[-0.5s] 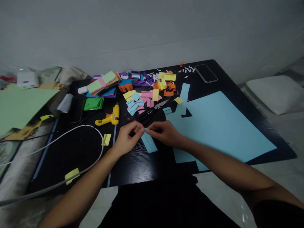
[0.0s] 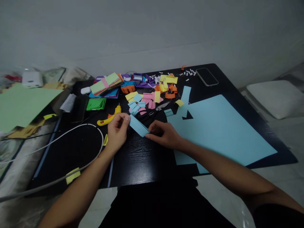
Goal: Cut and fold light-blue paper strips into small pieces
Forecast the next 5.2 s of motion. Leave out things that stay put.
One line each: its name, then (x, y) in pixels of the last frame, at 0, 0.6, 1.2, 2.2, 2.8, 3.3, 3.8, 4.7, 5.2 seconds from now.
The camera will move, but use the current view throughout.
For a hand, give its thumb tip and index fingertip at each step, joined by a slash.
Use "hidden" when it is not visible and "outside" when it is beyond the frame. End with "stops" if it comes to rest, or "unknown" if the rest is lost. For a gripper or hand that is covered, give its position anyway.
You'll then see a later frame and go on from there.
light-blue paper strip: (139, 127) (143, 120) (142, 122) (141, 122) (142, 122) (145, 121) (145, 124) (144, 120) (145, 120)
left hand: (131, 116)/(129, 120) (132, 117)/(131, 120) (131, 118)/(131, 120) (130, 118)/(130, 120) (131, 117)/(131, 120) (134, 119)/(133, 121) (139, 122)/(134, 132) stops
right hand: (146, 137)/(150, 133) (154, 119)/(159, 115) (151, 127)/(154, 122) (153, 125)/(157, 119) (151, 124)/(155, 118) (155, 119)/(158, 115) (154, 120)/(160, 115) (154, 116)/(155, 121) (154, 117)/(156, 121)

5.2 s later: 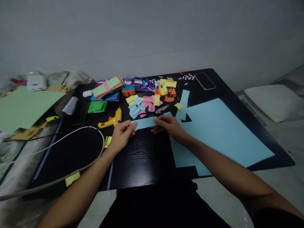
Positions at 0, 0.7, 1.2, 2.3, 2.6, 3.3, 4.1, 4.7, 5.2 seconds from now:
light-blue paper strip: (144, 123) (145, 125) (144, 141) (145, 151) (142, 144) (151, 147) (149, 140) (146, 142) (143, 144)
left hand: (139, 123)/(133, 134) (137, 125)/(134, 131) (142, 135)/(141, 136) (147, 138)/(145, 140) (143, 131)/(141, 134) (143, 136)/(141, 137) (148, 134)/(144, 135) (147, 136)/(142, 136) (147, 137)/(143, 137)
right hand: (154, 119)/(156, 123) (155, 120)/(156, 123) (150, 130)/(151, 134) (149, 140)/(150, 139) (149, 134)/(151, 134) (147, 137)/(149, 139) (147, 132)/(149, 131) (149, 140)/(145, 131) (151, 137)/(150, 135)

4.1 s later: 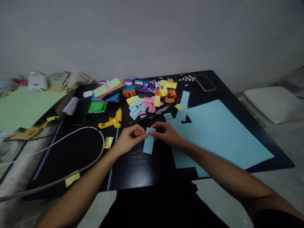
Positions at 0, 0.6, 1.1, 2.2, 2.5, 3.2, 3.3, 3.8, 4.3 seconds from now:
light-blue paper strip: (149, 141) (146, 143) (144, 144) (149, 131) (148, 133) (149, 141) stops
right hand: (148, 133)/(149, 132) (150, 140)/(145, 132) (151, 138)/(150, 136) (149, 134)/(151, 129) (148, 134)/(150, 131) (151, 131)/(148, 128) (151, 131)/(148, 129) (148, 131)/(149, 130) (145, 138)/(147, 134)

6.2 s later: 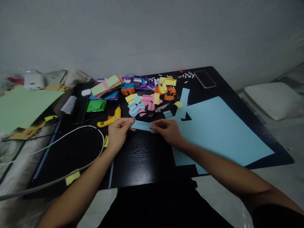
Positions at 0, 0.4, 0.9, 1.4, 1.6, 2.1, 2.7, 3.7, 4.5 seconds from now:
light-blue paper strip: (143, 126) (143, 124) (148, 130) (144, 132) (142, 136) (148, 148) (149, 147) (148, 141) (150, 144)
left hand: (134, 119)/(134, 119) (134, 119)/(134, 121) (139, 123)/(137, 128) (141, 125)/(143, 125) (144, 131)/(142, 134) (149, 144)/(148, 146) (149, 140)/(146, 144) (147, 141)/(149, 136) (148, 146)/(144, 149)
right hand: (149, 128)/(150, 124) (150, 126)/(151, 123) (151, 123)/(149, 128) (149, 138)/(148, 128) (151, 147)/(146, 132) (149, 145)/(149, 147) (148, 142)/(149, 144) (151, 140)/(150, 137) (152, 146)/(154, 147)

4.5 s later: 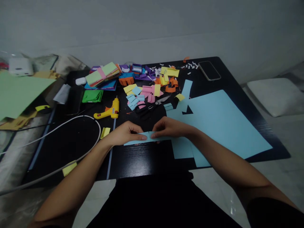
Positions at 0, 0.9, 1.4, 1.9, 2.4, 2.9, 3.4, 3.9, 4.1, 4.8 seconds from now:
light-blue paper strip: (149, 137) (148, 133) (149, 141) (149, 141) (149, 141) (148, 135) (143, 132) (139, 128) (141, 131) (142, 133)
left hand: (147, 139)/(143, 141) (147, 134)/(142, 139) (147, 145)/(147, 144) (147, 143)/(147, 143) (149, 145)/(150, 145) (149, 138)/(147, 140) (147, 133)/(144, 135) (147, 125)/(145, 122) (147, 129)/(146, 118) (136, 143)/(150, 128)
right hand: (151, 139)/(154, 140) (151, 135)/(153, 137) (151, 145)/(153, 145) (152, 145)/(152, 145) (151, 147)/(152, 146) (149, 140)/(153, 141) (152, 134)/(153, 136) (148, 121)/(149, 119) (147, 123)/(148, 124) (150, 123)/(151, 125)

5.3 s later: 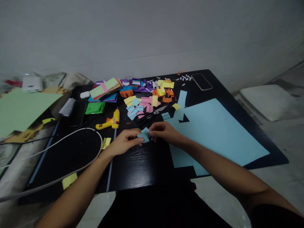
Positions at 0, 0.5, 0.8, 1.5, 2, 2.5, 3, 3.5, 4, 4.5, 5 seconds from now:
left hand: (145, 139)/(143, 145) (144, 136)/(143, 143) (143, 135)/(142, 140) (144, 132)/(142, 131) (144, 133)/(144, 130) (144, 134)/(143, 130) (144, 133)/(142, 130) (144, 134)/(143, 131) (143, 135)/(144, 137) (139, 130)/(139, 132) (137, 129)/(138, 130)
right hand: (147, 134)/(149, 134) (147, 132)/(149, 133) (148, 131)/(149, 131) (145, 139)/(144, 134) (147, 133)/(147, 130) (147, 133)/(147, 130) (147, 133)/(147, 131) (147, 133)/(147, 127) (146, 137)/(147, 131) (144, 141)/(147, 136) (146, 133)/(149, 131)

